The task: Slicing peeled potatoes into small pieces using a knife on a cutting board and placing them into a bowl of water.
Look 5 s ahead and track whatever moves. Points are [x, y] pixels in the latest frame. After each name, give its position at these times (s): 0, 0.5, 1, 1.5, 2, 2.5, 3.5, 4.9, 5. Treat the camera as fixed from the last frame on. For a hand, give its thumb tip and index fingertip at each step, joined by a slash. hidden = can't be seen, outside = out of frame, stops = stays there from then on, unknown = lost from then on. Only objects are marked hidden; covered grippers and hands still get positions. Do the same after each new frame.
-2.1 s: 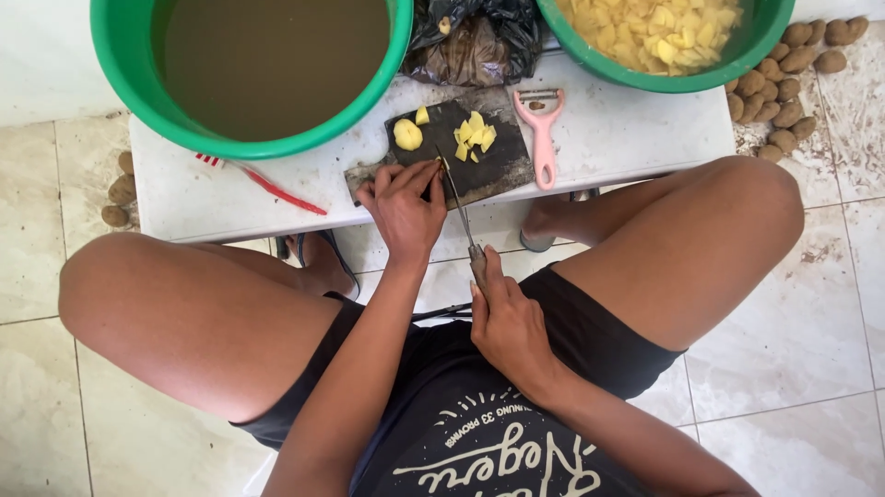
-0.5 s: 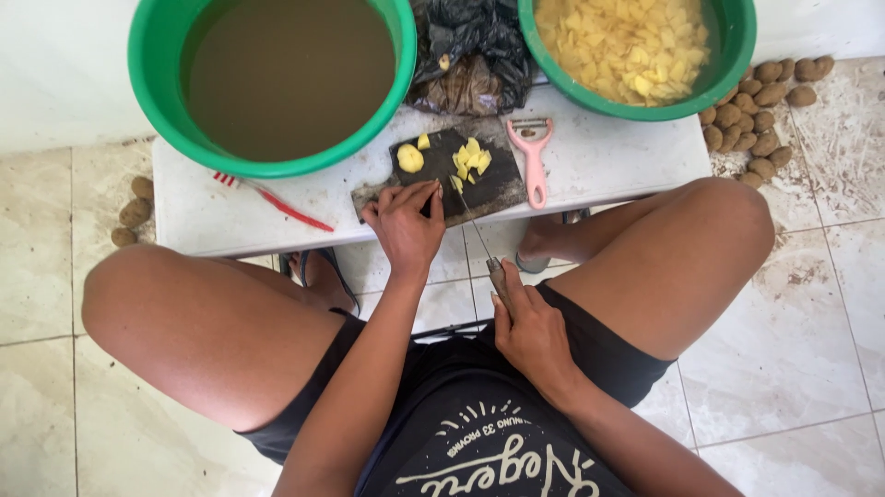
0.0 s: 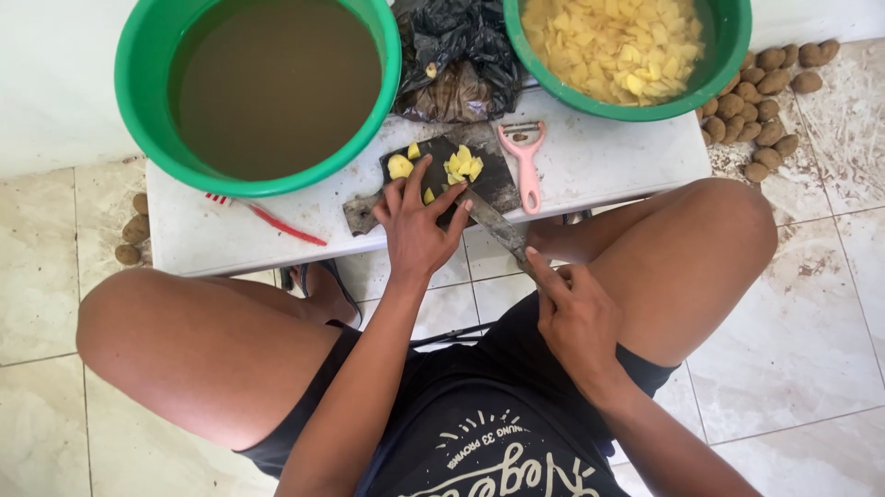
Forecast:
kitchen knife: [514, 243] [521, 239] [493, 256] [460, 246] [451, 246] [447, 245] [451, 254] stops
left hand: [468, 199]/[467, 187] [422, 196]/[423, 184] [426, 203]/[425, 196] [425, 200]/[426, 196] [425, 198]/[427, 197] [426, 197]/[428, 194] [423, 202]/[426, 199] stops
right hand: [543, 279]/[525, 252] [542, 292]/[541, 252] [513, 305]/[516, 268] [475, 300]/[483, 259] [465, 302]/[469, 262] [458, 301]/[460, 260] [464, 311]/[469, 268] stops

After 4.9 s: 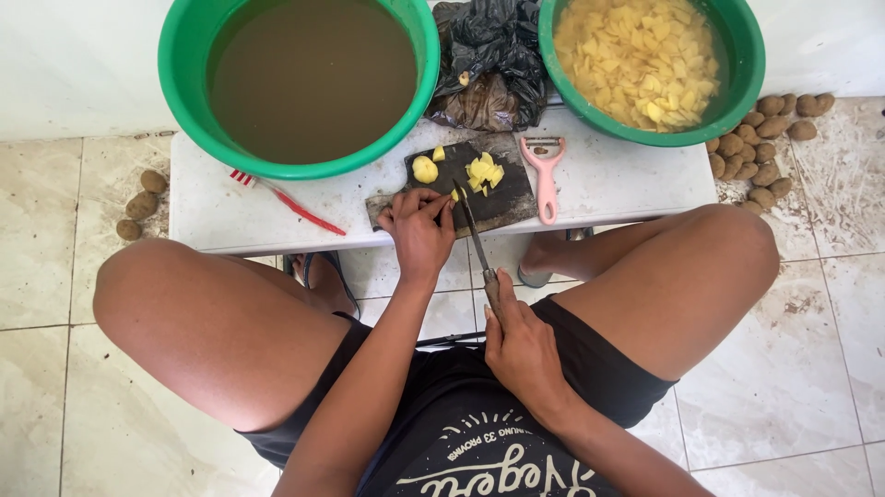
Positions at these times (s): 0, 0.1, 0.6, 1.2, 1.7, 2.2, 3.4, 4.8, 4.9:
kitchen knife: [480, 251] [478, 253] [476, 248] [479, 256] [476, 254] [486, 258] [484, 258] [573, 236] [570, 237]
left hand: [450, 198]/[451, 198] [451, 198]/[451, 199] [448, 198]/[450, 199] [449, 200]/[451, 200] [448, 199]/[450, 198] [448, 198]/[450, 198] [448, 197]/[448, 196] [504, 201]/[499, 181] [474, 190]/[465, 162]
right hand: [489, 310]/[498, 269] [488, 312]/[496, 270] [484, 304]/[493, 263] [488, 313]/[497, 272] [483, 309]/[490, 268] [499, 319]/[504, 277] [498, 317]/[503, 274] [610, 289]/[593, 257] [594, 292]/[589, 255]

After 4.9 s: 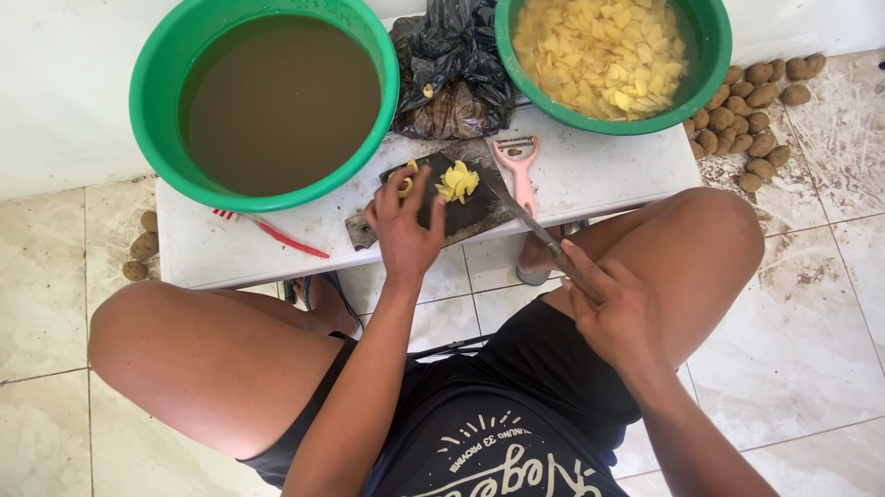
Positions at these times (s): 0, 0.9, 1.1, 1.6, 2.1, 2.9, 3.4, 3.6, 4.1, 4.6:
kitchen knife: [541, 232] [494, 253] [493, 251] [479, 249] [470, 243] [503, 260] [511, 261] [504, 251] [467, 255] [461, 252]
small peeled potato wedge: [412, 166] [424, 169] [424, 180] [426, 209] [417, 204] [430, 217] [430, 217] [430, 217] [430, 208] [432, 205]
left hand: [444, 195]/[431, 168] [431, 172]/[428, 159] [434, 183]/[438, 171] [425, 217]/[427, 204] [418, 208]/[417, 200] [455, 201]/[451, 186] [456, 204]/[454, 187] [421, 203]/[424, 191] [428, 211]/[428, 198] [432, 206]/[430, 197]
right hand: [571, 284]/[560, 248] [511, 297]/[518, 262] [511, 296]/[517, 261] [498, 294]/[505, 255] [489, 292]/[496, 263] [525, 311]/[529, 276] [533, 310]/[535, 275] [520, 305]/[531, 269] [479, 306]/[486, 267] [473, 302]/[477, 265]

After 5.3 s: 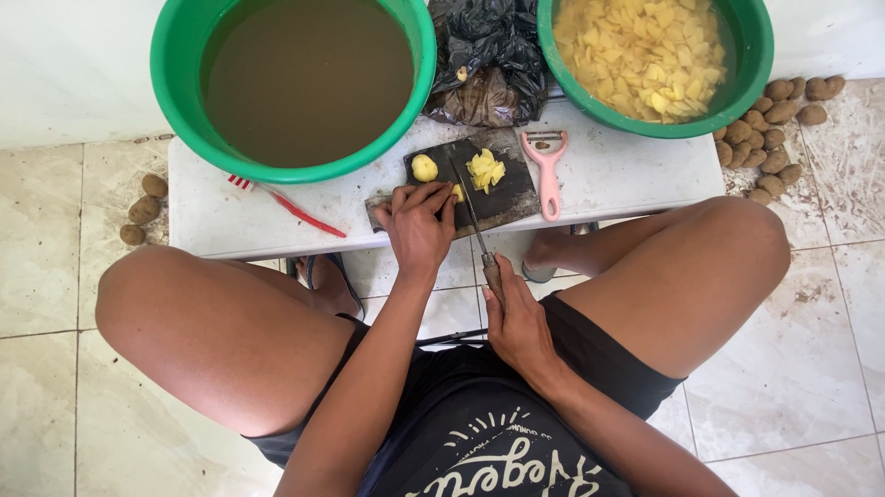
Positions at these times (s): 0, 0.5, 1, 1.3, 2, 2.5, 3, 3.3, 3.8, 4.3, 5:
kitchen knife: [480, 239] [477, 239] [474, 227] [478, 234] [509, 273] [509, 259] [512, 258] [496, 251] [487, 245] [487, 246] [475, 238]
right hand: [486, 290]/[493, 253] [484, 291]/[489, 253] [479, 275]/[486, 240] [484, 285]/[491, 250] [531, 339]/[530, 296] [520, 312]/[530, 273] [521, 310]/[531, 273] [505, 304]/[515, 265] [494, 300]/[504, 260] [493, 300]/[503, 260] [479, 289]/[489, 251]

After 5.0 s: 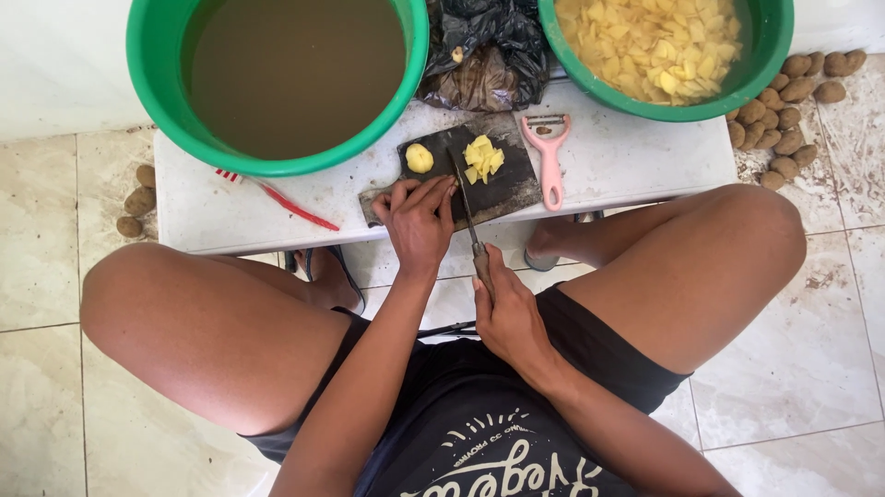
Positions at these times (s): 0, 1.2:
kitchen knife: [472, 229] [486, 240]
right hand: [477, 282]/[487, 242] [496, 297]/[505, 256]

